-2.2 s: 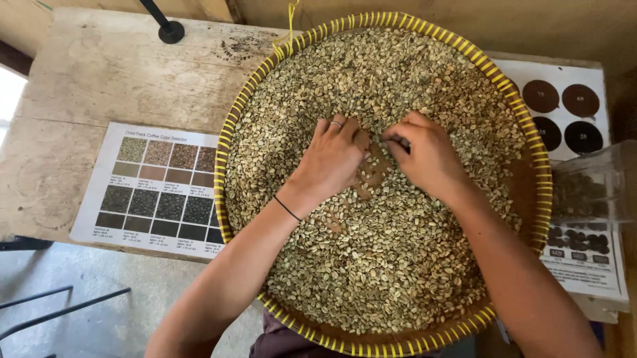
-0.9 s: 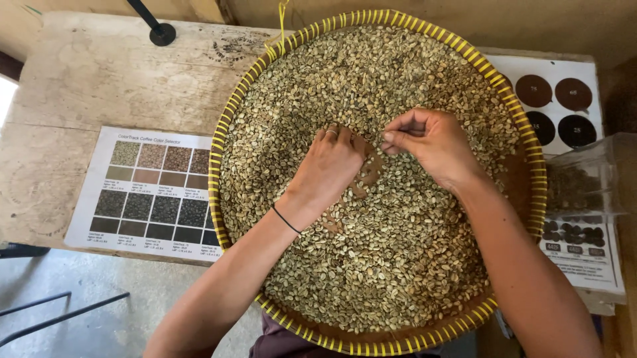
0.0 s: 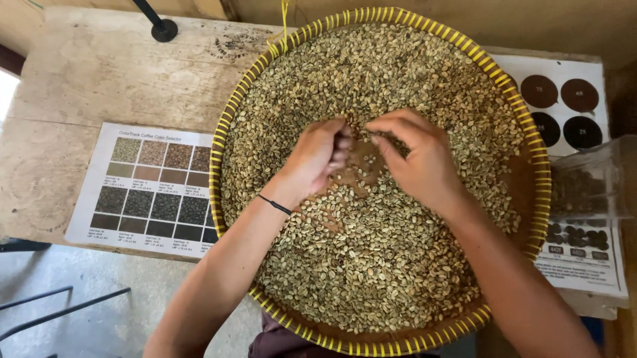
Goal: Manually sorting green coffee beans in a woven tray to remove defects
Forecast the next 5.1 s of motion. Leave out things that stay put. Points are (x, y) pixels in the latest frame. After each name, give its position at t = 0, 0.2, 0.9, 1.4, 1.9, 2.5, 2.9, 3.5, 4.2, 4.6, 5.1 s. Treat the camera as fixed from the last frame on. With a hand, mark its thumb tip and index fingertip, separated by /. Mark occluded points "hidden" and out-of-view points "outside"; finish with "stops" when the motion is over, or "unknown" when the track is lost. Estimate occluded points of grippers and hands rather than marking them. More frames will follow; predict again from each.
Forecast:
left hand: (339, 120)/(349, 133) (342, 119)/(350, 140) (360, 164)/(360, 164) (342, 127)/(343, 138) (355, 127)/(372, 158) (335, 153)/(339, 150) (344, 167)/(343, 160) (339, 128)/(350, 141) (305, 126)/(309, 134) (300, 145)/(309, 142) (303, 150)/(311, 149)
right hand: (382, 136)/(369, 130) (379, 167)/(371, 163) (383, 167)/(382, 167) (382, 175)/(384, 167) (370, 161)/(375, 163) (375, 182)/(376, 176) (378, 183)/(377, 178) (366, 150)/(365, 151) (342, 144)/(334, 136) (354, 140)/(346, 137) (336, 150)/(328, 146)

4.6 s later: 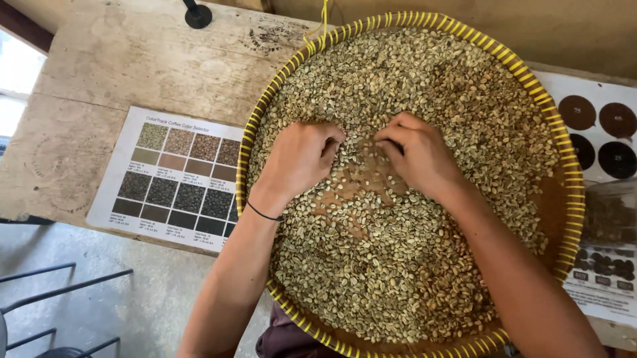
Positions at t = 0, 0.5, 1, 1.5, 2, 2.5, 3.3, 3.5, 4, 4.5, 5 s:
left hand: (334, 149)/(343, 146) (336, 154)/(343, 153) (349, 140)/(345, 139) (330, 127)/(343, 133) (343, 146)/(347, 142) (357, 175)/(361, 170) (353, 178)/(358, 171) (357, 174)/(360, 169) (369, 151)/(372, 149) (352, 131)/(360, 142) (341, 127)/(352, 158)
right hand: (387, 147)/(379, 144) (369, 156)/(361, 151) (368, 159)/(363, 155) (368, 166)/(365, 159) (383, 164)/(378, 158) (389, 146)/(391, 148) (439, 122)/(439, 114) (445, 131)/(438, 130) (420, 145)/(410, 144) (381, 171)/(374, 166) (368, 175)/(361, 169)

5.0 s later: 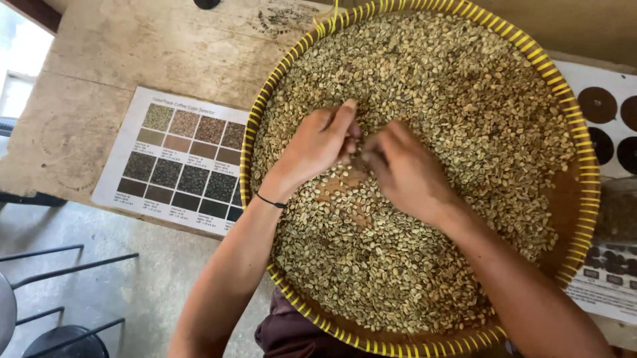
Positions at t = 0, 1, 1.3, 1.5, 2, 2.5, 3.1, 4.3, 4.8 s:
green coffee beans: (406, 172) (411, 170) (413, 170) (414, 171) (415, 170) (415, 171) (415, 171) (419, 172) (412, 173)
left hand: (350, 109)/(359, 143) (352, 158)/(353, 152) (364, 149)/(360, 148) (372, 132)/(369, 139) (384, 156)/(395, 162) (386, 161)/(393, 166) (395, 143)/(395, 160) (405, 145)/(401, 173) (407, 179)/(413, 176)
right hand: (375, 161)/(368, 155) (410, 161)/(397, 161) (393, 172)/(387, 165) (398, 177)/(389, 157) (408, 199)/(396, 190) (406, 203)/(394, 196) (414, 199)/(403, 194) (443, 166)/(430, 171) (448, 182)/(435, 175)

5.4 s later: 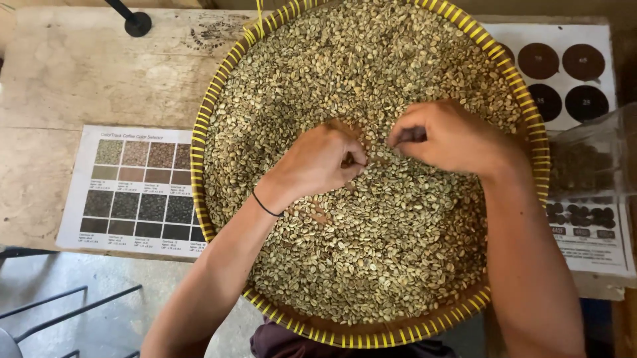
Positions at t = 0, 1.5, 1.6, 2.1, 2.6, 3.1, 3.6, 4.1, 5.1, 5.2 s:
left hand: (357, 168)/(361, 162) (361, 166)/(364, 157) (360, 166)/(365, 158) (327, 141)/(331, 133) (322, 119)/(336, 121) (327, 144)/(332, 147) (342, 187)/(347, 178) (338, 193)/(342, 181) (326, 122)/(324, 141) (316, 113)/(319, 133)
right hand: (404, 149)/(394, 145) (387, 157)/(379, 148) (391, 160)/(380, 151) (356, 178)/(354, 178) (360, 171)/(355, 171) (357, 176)/(346, 173) (371, 177)/(356, 175) (365, 179)/(355, 178) (365, 132)/(358, 137) (384, 146)/(379, 157)

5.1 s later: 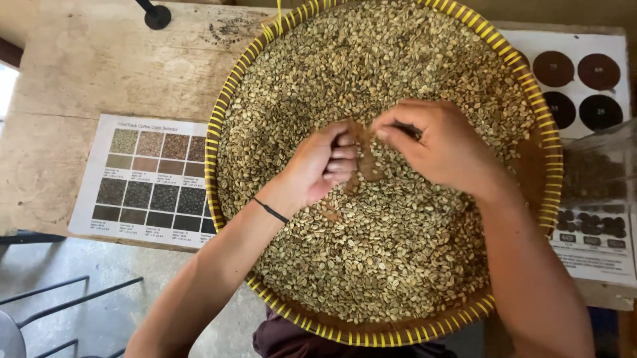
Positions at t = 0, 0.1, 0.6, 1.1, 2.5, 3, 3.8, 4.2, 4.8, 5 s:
left hand: (344, 121)/(342, 139) (335, 112)/(337, 131) (349, 194)/(354, 186) (349, 196)/(349, 193) (342, 133)/(357, 133) (361, 143)/(375, 145) (377, 149)/(380, 157) (370, 107)/(373, 141) (379, 187)/(386, 183) (381, 193)/(390, 187)
right hand: (384, 132)/(376, 137) (401, 147)/(395, 157) (391, 183)/(382, 178) (406, 184)/(394, 178) (407, 168)/(399, 163) (403, 163)/(394, 154) (391, 167)/(397, 165) (403, 150)/(401, 152) (416, 157)/(399, 151) (414, 161)/(398, 151)

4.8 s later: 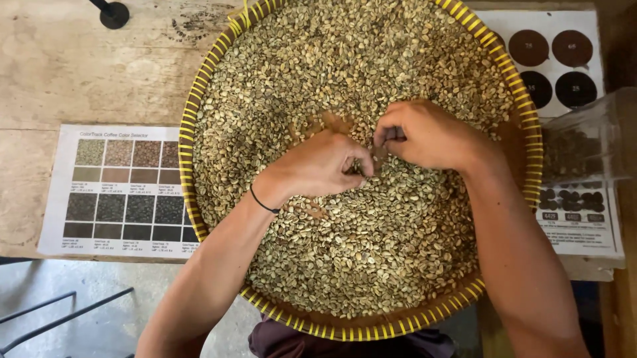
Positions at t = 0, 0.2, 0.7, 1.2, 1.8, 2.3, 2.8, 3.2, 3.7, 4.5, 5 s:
green coffee beans: (349, 154) (350, 154) (352, 153) (350, 154) (349, 155) (348, 154) (349, 153) (347, 158) (338, 162) (336, 164) (343, 162)
left hand: (361, 182)/(368, 176) (363, 187)/(372, 180) (338, 113)/(343, 120) (323, 103)/(339, 105) (331, 105)/(349, 114) (329, 109)/(348, 119) (333, 110)/(347, 124) (327, 87)/(324, 114) (269, 60)/(283, 100) (303, 95)/(304, 103) (328, 137)/(336, 132)
right hand: (396, 147)/(379, 142) (395, 151)/(378, 142) (380, 174)/(375, 170) (368, 172)/(363, 169) (374, 179)/(369, 173) (375, 164)/(370, 160) (363, 169)/(365, 166) (386, 86)/(376, 83) (308, 146)/(317, 92) (350, 226)/(321, 210) (367, 108)/(358, 105)

